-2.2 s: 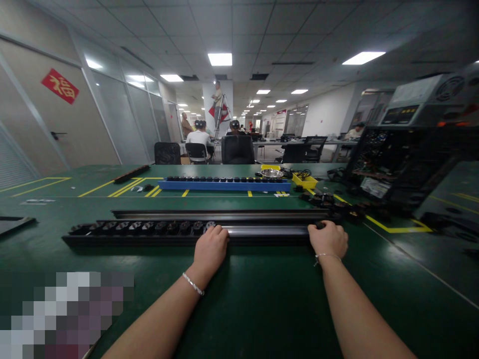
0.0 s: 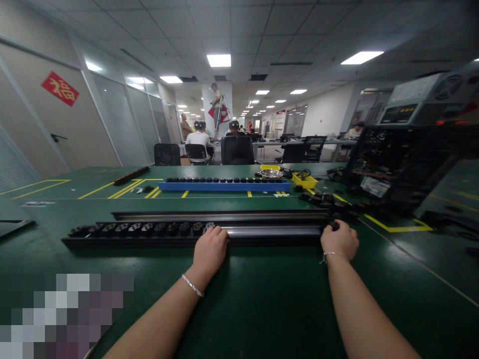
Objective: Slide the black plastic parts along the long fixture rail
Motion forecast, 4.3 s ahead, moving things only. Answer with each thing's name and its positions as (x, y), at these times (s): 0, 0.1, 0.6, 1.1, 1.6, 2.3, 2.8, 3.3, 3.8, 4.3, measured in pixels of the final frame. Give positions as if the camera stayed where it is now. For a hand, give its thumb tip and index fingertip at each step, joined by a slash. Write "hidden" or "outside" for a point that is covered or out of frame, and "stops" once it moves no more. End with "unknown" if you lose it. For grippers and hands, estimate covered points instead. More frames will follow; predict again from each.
black plastic socket part: (335, 226) (337, 227) (361, 235) (361, 243) stops
black plastic socket part: (210, 227) (210, 227) (210, 227) (210, 227) (210, 227) (210, 227) (221, 227) (228, 227) (237, 227) (242, 227)
left hand: (226, 239)/(226, 241) (226, 240)/(226, 241) (225, 239)/(226, 240) (225, 240)/(229, 241) (202, 229)/(207, 225) (205, 228)/(209, 224) (212, 232)/(215, 232) (219, 235)/(220, 237) (224, 241)/(228, 238) (223, 241)/(228, 238)
right hand: (330, 226)/(335, 222) (331, 227)/(337, 222) (353, 235)/(358, 232) (324, 220)/(325, 209) (215, 235)/(217, 225) (212, 228)/(212, 225) (219, 230)/(223, 226) (227, 230)/(230, 226) (235, 230)/(239, 226) (238, 228)/(244, 227)

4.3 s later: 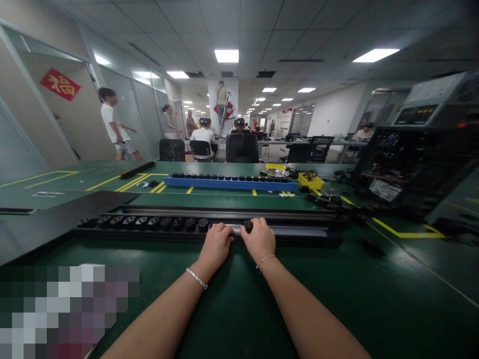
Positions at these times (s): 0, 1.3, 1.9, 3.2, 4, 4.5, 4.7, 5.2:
black plastic socket part: (248, 225) (267, 227) (270, 227) (283, 227) (289, 226) (290, 227) (291, 227) (296, 227)
right hand: (244, 226)/(250, 226) (263, 226)/(269, 229) (266, 227)/(271, 229) (279, 226)/(285, 227) (286, 226)/(291, 226) (286, 227)/(291, 229) (288, 227)/(292, 229) (291, 226)/(296, 228)

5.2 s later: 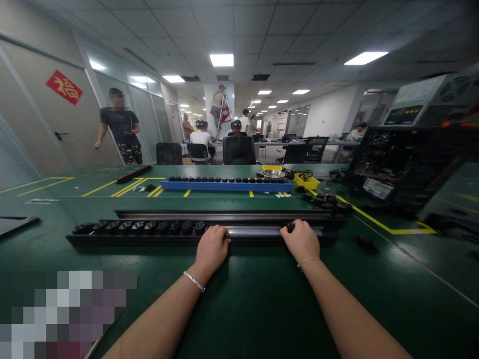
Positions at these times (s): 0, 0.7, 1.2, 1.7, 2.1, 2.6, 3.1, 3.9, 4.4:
black plastic socket part: (290, 227) (302, 228) (309, 228) (318, 227) (323, 228) (332, 228) (357, 232) (366, 246) (366, 246)
left hand: (226, 240)/(227, 239) (227, 240)/(228, 239) (227, 240)/(228, 238) (227, 241)/(227, 239) (227, 240)/(228, 238) (227, 240)/(228, 238) (227, 240)/(228, 239) (220, 229)/(218, 226) (203, 230)/(199, 226)
right hand: (286, 227)/(291, 228) (298, 226)/(303, 227) (304, 226)/(309, 226) (314, 226)/(318, 225) (317, 225)/(322, 225) (326, 225)/(331, 223) (351, 231)/(357, 227) (292, 226)/(288, 219) (291, 228)/(287, 221)

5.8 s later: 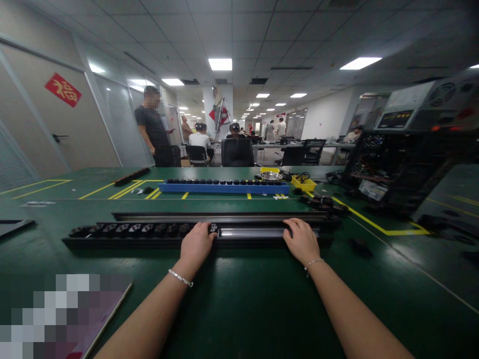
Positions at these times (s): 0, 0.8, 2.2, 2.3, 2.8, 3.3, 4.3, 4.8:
black plastic socket part: (213, 229) (220, 229) (229, 230) (230, 230) (234, 230) (237, 230) (242, 230) (246, 229)
left hand: (214, 233)/(211, 225) (217, 233)/(216, 224) (224, 238)/(225, 228) (225, 239)/(226, 229) (229, 242)/(232, 228) (229, 243)/(233, 228) (227, 255)/(237, 232) (230, 255)/(241, 234)
right hand: (288, 230)/(283, 222) (287, 230)/(284, 222) (287, 229)/(284, 222) (288, 230)/(284, 222) (287, 229)/(284, 222) (286, 229)/(284, 222) (240, 234)/(243, 223) (243, 232)/(246, 224)

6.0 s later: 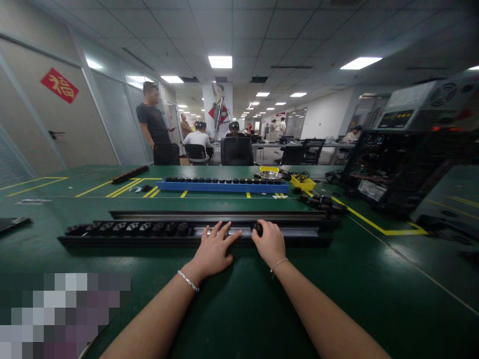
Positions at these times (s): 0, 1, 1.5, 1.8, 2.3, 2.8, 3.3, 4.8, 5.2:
black plastic socket part: (258, 228) (273, 227) (279, 227) (287, 226) (303, 226) (314, 226) (325, 226) (356, 238) (358, 243)
right hand: (256, 229)/(257, 223) (271, 229)/(272, 222) (277, 229)/(278, 223) (284, 228)/(286, 221) (300, 228)/(303, 222) (310, 227)/(313, 222) (320, 227)/(324, 222) (351, 238)/(352, 232) (302, 222)/(298, 216)

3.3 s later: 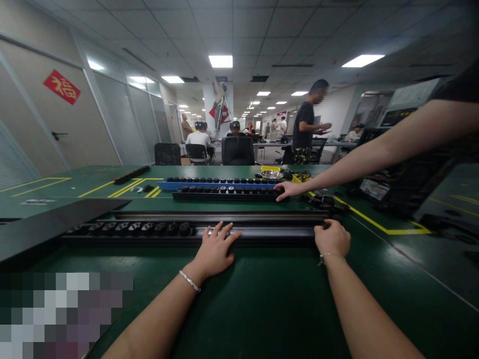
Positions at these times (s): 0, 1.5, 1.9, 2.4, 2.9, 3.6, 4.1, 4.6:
black plastic socket part: (326, 225) (358, 237) (360, 243) (360, 243) (360, 243) hidden hidden hidden
black plastic socket part: (185, 228) (185, 228) (185, 228) hidden hidden (194, 226) (204, 228) (208, 229)
right hand: (321, 226)/(325, 222) (353, 237)/(354, 231) (304, 221)/(300, 216) (292, 227)/(287, 225) stops

